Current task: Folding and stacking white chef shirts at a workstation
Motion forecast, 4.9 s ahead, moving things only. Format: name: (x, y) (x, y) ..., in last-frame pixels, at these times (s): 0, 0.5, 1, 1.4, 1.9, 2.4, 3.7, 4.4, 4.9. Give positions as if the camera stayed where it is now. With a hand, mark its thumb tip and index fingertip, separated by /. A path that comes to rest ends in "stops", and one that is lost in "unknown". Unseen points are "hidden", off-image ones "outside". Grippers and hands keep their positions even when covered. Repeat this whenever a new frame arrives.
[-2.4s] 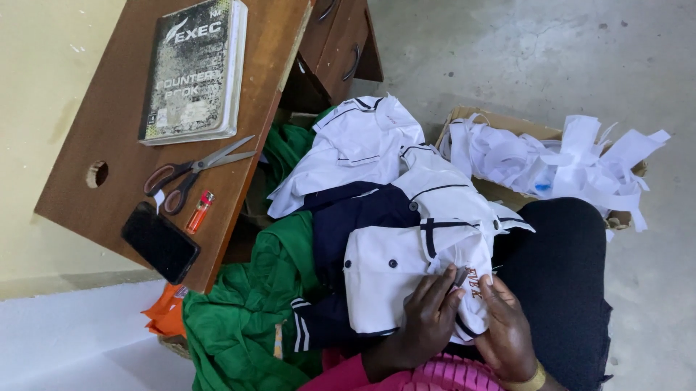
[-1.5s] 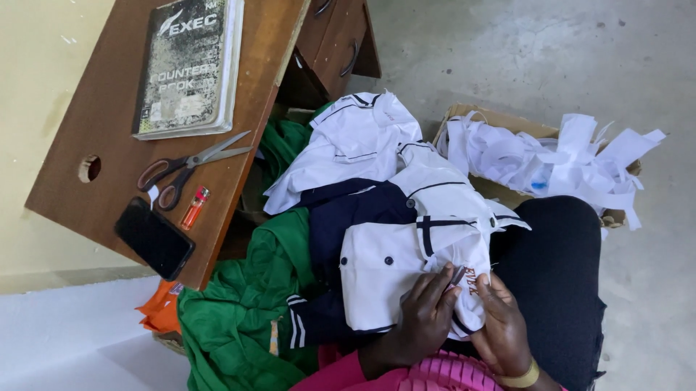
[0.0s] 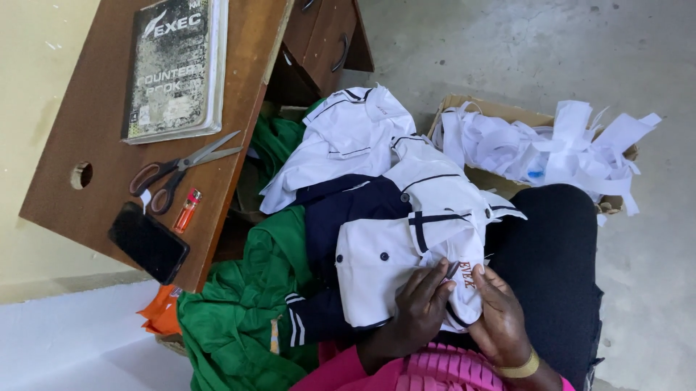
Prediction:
pink thread snips: (447, 277) (448, 277) (449, 279) (451, 276) (451, 278) (450, 278) (206, 211) (197, 228) (197, 228)
red lighter: (187, 211) (187, 211) (187, 211) (187, 211) (187, 211) (187, 211) (184, 190) (278, 200) (401, 236)
left hand: (451, 282)/(446, 264) (452, 283)/(447, 263) (455, 284)/(451, 259) (455, 285)/(450, 260) (456, 284)/(451, 262) (453, 283)/(451, 262) (188, 201)/(183, 181) (272, 208)/(293, 193) (397, 233)/(406, 221)
right hand: (474, 269)/(460, 259) (476, 268)/(459, 259) (479, 264)/(462, 256) (478, 264)/(459, 259) (477, 266)/(459, 259) (478, 268)/(461, 263) (456, 284)/(464, 247) (458, 288)/(462, 239) (458, 291)/(452, 248)

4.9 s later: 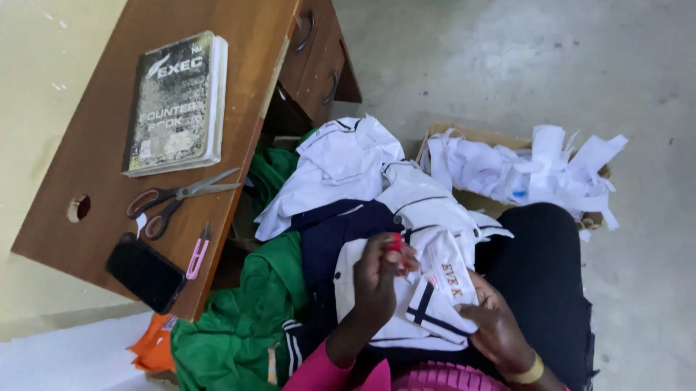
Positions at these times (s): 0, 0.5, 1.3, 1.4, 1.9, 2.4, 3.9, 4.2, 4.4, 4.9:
red lighter: (396, 254) (430, 297) (420, 288) (422, 288) (417, 295) (416, 294) (389, 285) stops
left hand: (393, 251)/(400, 240) (436, 301)/(442, 291) (429, 294)/(434, 288) (423, 284)/(434, 291) (415, 277)/(422, 303) (418, 273)/(422, 304) (387, 261)/(400, 298) (392, 264)/(402, 297) (382, 258)/(401, 296) (386, 260)/(402, 293)
right hand: (452, 307)/(445, 266) (447, 310)/(443, 264) (444, 318)/(440, 263) stops

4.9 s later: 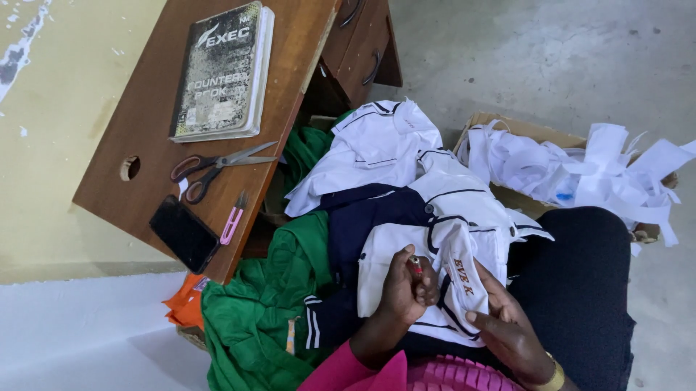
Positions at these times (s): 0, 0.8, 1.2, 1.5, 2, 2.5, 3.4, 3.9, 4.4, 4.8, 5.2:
red lighter: (415, 268) (414, 267) (410, 266) (410, 265) (414, 267) (415, 268) (435, 264) (410, 268) (400, 266) (434, 273) (444, 278)
left hand: (412, 247)/(426, 281) (410, 245)/(425, 283) (408, 246)/(422, 279) (405, 244)/(422, 279) (408, 244)/(427, 280) (412, 248)/(425, 280) (388, 251)/(451, 248) (407, 247)/(420, 288) (399, 247)/(408, 281) (405, 255)/(443, 279) (430, 272)/(452, 293)
right hand: (465, 314)/(464, 257) (465, 314)/(465, 258) (465, 313)/(465, 256) (465, 314)/(466, 258) (465, 314)/(466, 257) (466, 314)/(466, 257) (478, 307)/(475, 252) (479, 307)/(477, 253) (478, 305)/(476, 254) (457, 296)/(457, 277) (454, 285)/(455, 277)

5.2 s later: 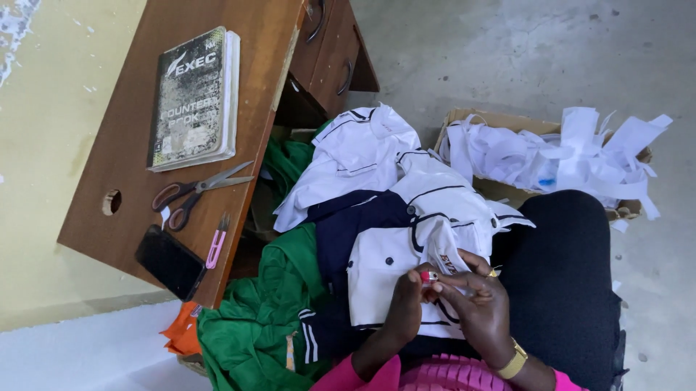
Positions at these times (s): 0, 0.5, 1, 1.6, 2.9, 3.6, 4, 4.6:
red lighter: (426, 279) (424, 280) (421, 277) (422, 276) (425, 279) (426, 285) (421, 293) (421, 296)
left hand: (410, 275)/(437, 292) (414, 264)/(426, 287) (411, 262)/(424, 283) (412, 262)/(424, 282) (418, 263)/(423, 287) (422, 268)/(433, 287) (417, 276)/(428, 297) (420, 281)/(424, 300)
right hand: (437, 285)/(438, 276) (437, 286)/(434, 281) (434, 288)/(428, 281) (434, 289)/(426, 282) (437, 284)/(434, 276) (438, 285)/(434, 281) (435, 292)/(428, 294) (436, 295)/(429, 295)

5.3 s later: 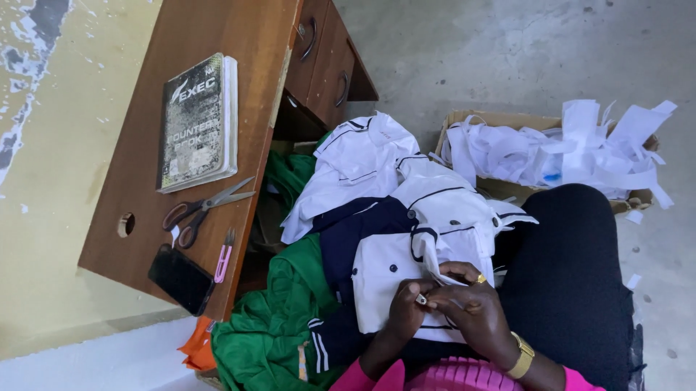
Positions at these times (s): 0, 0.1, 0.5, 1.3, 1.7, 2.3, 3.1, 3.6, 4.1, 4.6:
red lighter: (421, 300) (421, 300) (422, 297) (426, 296) (413, 279) (403, 270) (408, 258) (203, 223) (194, 240) (194, 240)
left hand: (418, 285)/(432, 301) (415, 284)/(427, 307) (418, 283)/(431, 296) (414, 280)/(437, 305) (403, 261)/(427, 293) (388, 250)/(413, 283) (411, 263)/(421, 246) (214, 220)/(187, 218) (400, 217)/(394, 200) (358, 266)/(360, 251)
right hand: (435, 297)/(428, 300) (435, 298)/(427, 300) (433, 297)/(428, 296) (448, 286)/(439, 273) (465, 273)/(454, 260) (471, 271)/(459, 252) (482, 258)/(481, 250) (468, 266)/(468, 259) (470, 271)/(465, 265) (478, 275)/(477, 263)

